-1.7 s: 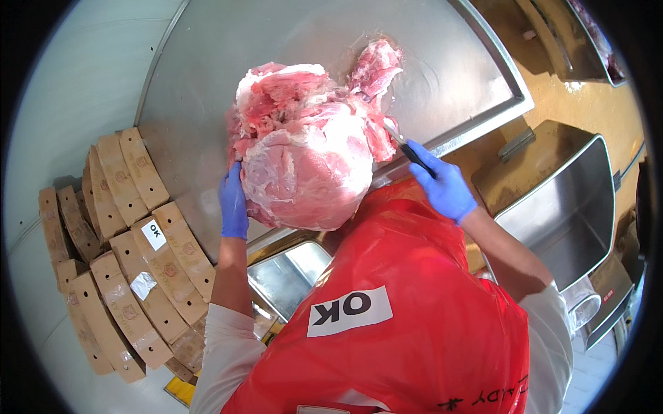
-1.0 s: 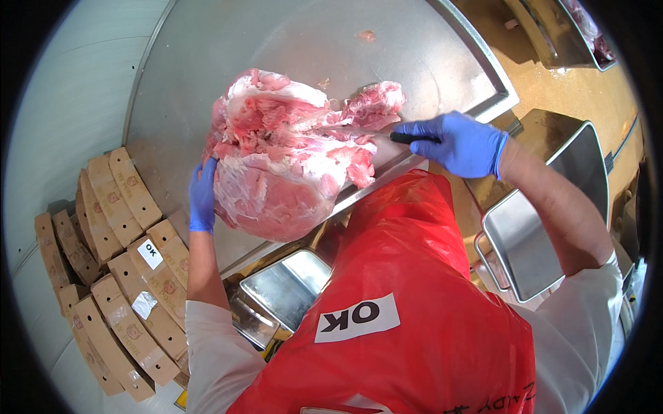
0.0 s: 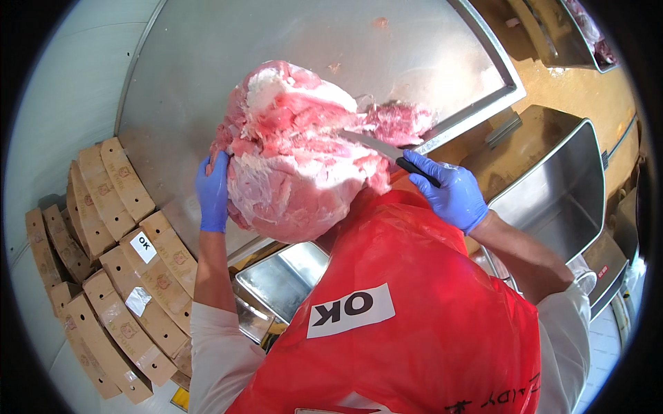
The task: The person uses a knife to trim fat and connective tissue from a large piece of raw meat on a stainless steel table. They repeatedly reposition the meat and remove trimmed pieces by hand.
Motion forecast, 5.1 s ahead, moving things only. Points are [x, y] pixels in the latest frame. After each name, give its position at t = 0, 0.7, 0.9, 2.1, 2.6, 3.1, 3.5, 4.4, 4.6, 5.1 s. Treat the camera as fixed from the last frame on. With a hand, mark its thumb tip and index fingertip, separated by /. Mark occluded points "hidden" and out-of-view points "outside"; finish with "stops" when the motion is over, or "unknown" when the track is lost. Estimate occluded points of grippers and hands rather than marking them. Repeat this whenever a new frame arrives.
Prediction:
black-handled knife: [392, 154] [381, 151] [387, 154] [373, 148] [400, 160] [418, 154] [428, 151] [394, 162] [389, 160] [430, 161]
left hand: [221, 153]/[220, 154] [216, 154]/[224, 160] [216, 152]/[223, 158] [216, 144]/[224, 154] [216, 137]/[220, 142] [219, 137]/[224, 143] [218, 140]/[226, 146] [216, 153]/[219, 150] [215, 154]/[219, 152] [212, 149]/[217, 149]
right hand: [412, 178]/[407, 155] [395, 176]/[395, 153] [408, 179]/[404, 157] [397, 167]/[394, 141] [439, 173]/[419, 159] [460, 163]/[443, 152] [469, 160]/[452, 149] [413, 190]/[412, 160] [400, 187]/[404, 158] [455, 181]/[448, 159]

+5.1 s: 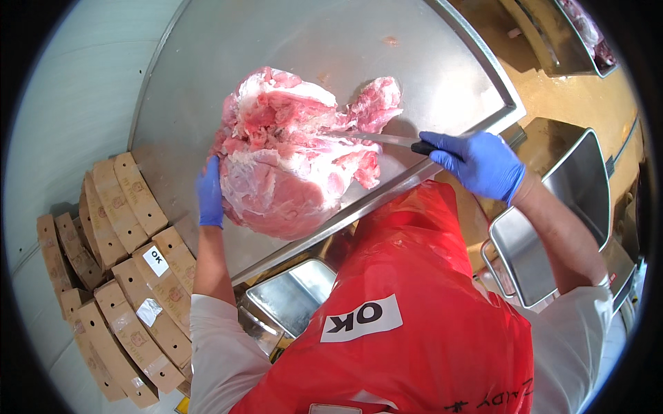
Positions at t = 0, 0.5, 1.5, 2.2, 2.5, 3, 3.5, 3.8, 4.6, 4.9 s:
black-handled knife: [404, 143] [390, 125] [378, 152] [380, 151] [378, 144] [441, 71] [411, 79] stops
left hand: [213, 159]/[219, 161] [215, 153]/[223, 159] [215, 157]/[222, 159] [215, 165]/[227, 168] [216, 169]/[228, 169] [214, 159]/[225, 164] [219, 159]/[222, 165] [217, 154]/[223, 159] [217, 141]/[222, 153] [305, 145]/[266, 121]
right hand: [431, 158]/[423, 140] [432, 138]/[419, 129] [395, 177]/[392, 152] [392, 175]/[394, 151] [396, 164]/[396, 141] [459, 96]/[463, 78] [316, 122]/[327, 107] [320, 116]/[331, 112] [347, 122]/[351, 117] [343, 124]/[349, 127]

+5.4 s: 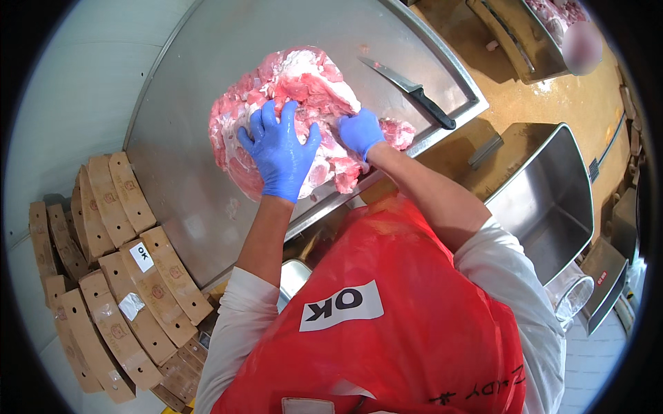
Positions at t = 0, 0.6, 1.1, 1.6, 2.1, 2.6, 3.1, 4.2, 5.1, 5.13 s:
left hand: [312, 125]/[294, 103] [312, 115]/[295, 93] [312, 121]/[295, 97] [292, 106]/[271, 89] [288, 107]/[272, 92] [292, 105]/[275, 89] [293, 104]/[278, 89] [290, 106]/[277, 90] [287, 109]/[272, 93] [287, 109]/[272, 93]
right hand: [331, 117]/[343, 117] [340, 115]/[344, 119] [339, 133]/[341, 145] [334, 117]/[339, 127] [338, 125]/[341, 126] [352, 120]/[349, 126] [355, 135]/[359, 141] [353, 159]/[357, 158] [333, 123]/[332, 127] [334, 122]/[334, 127]

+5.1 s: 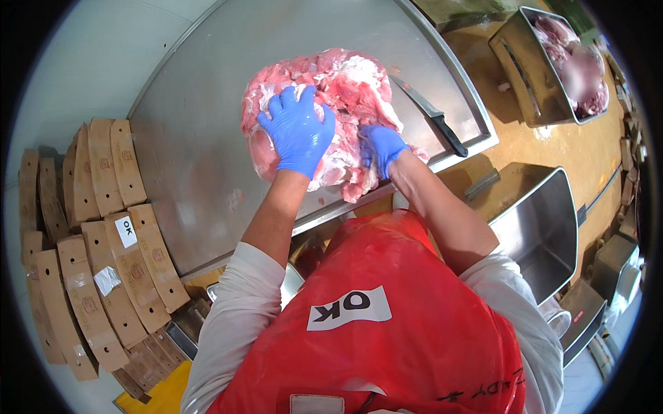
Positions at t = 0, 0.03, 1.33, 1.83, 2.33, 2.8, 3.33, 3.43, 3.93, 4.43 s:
left hand: [323, 108]/[310, 89] [323, 107]/[310, 89] [315, 109]/[303, 91] [313, 106]/[299, 88] [339, 119]/[296, 85] [329, 117]/[297, 88] [327, 118]/[298, 92] [327, 120]/[299, 94] [327, 121]/[300, 95] [322, 118]/[297, 92]
right hand: [357, 131]/[356, 135] [359, 131]/[359, 135] [350, 156]/[354, 151] [357, 146]/[356, 148] [346, 128]/[353, 128] [351, 136]/[348, 138] [346, 146]/[346, 146] [343, 147]/[343, 147] [338, 160]/[341, 159] [347, 186]/[346, 177]

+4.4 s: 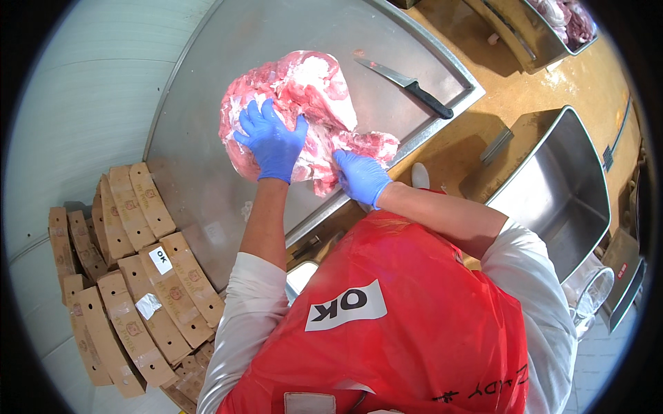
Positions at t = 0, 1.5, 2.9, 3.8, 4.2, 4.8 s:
large piece of raw meat: [292, 118] [283, 123] [274, 125] [291, 112] [292, 110] [287, 114]
black-handled knife: [407, 84] [407, 84] [407, 84] [408, 93] [422, 111] [323, 64]
left hand: [299, 117]/[268, 100] [287, 121]/[255, 107] [318, 155]/[316, 151] [274, 83]/[257, 68] [273, 90]/[263, 73] [263, 91]/[237, 82]
right hand: [340, 175]/[338, 167] [362, 179]/[369, 159] [311, 117]/[286, 89] [429, 118]/[433, 104] [434, 129]/[441, 124] [339, 63]/[327, 54]

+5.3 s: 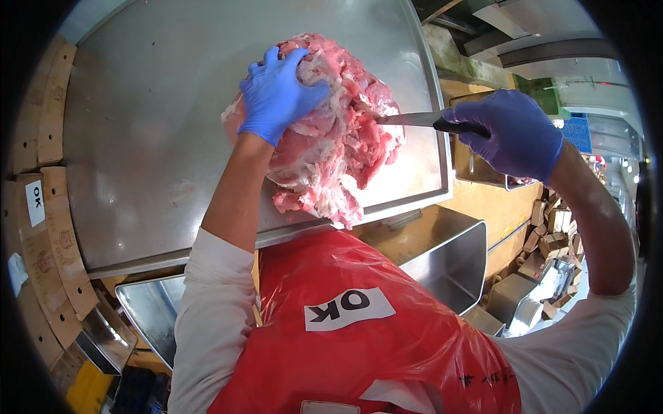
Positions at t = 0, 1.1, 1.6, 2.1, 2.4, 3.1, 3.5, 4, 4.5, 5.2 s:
large piece of raw meat: [318, 123] [314, 116] [314, 120] [307, 120] [320, 124] [308, 116] [296, 112] [298, 115] [291, 121] [288, 110]
black-handled knife: [430, 121] [425, 138] [405, 147] [417, 170] [449, 152] [414, 146] [384, 161] [358, 168] [355, 161] [352, 136]
left hand: [323, 87]/[305, 52] [310, 80]/[294, 49] [298, 76]/[280, 44] [286, 73]/[274, 44] [303, 76]/[294, 47] [301, 81]/[293, 51] [284, 65]/[279, 38] [280, 59]/[274, 34] [268, 55]/[257, 32] [259, 49]/[243, 29]
right hand: [465, 136]/[454, 118] [452, 168]/[439, 140] [417, 173]/[421, 152] [438, 206]/[440, 183] [486, 188]/[478, 163] [441, 167]/[426, 137] [398, 182]/[399, 156] [366, 193]/[374, 168] [367, 185]/[375, 158] [354, 154]/[362, 159]

